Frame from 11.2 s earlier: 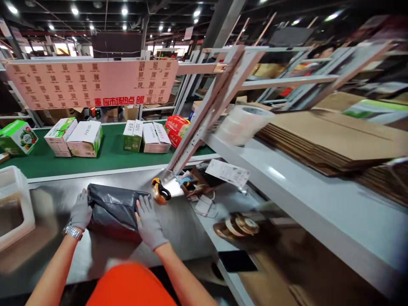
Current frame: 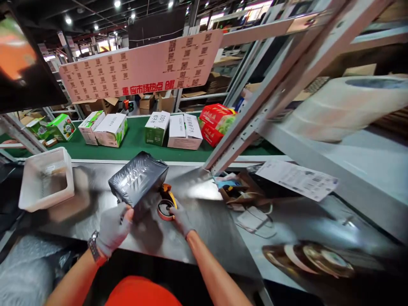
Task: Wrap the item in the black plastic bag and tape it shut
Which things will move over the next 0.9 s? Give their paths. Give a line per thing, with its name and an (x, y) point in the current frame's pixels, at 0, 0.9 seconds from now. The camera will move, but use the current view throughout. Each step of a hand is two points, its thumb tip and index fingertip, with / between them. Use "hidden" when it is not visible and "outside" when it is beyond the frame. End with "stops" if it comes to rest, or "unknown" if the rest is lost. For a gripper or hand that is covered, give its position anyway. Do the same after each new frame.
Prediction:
left hand: (131, 207)/(130, 210) (121, 198)/(127, 173)

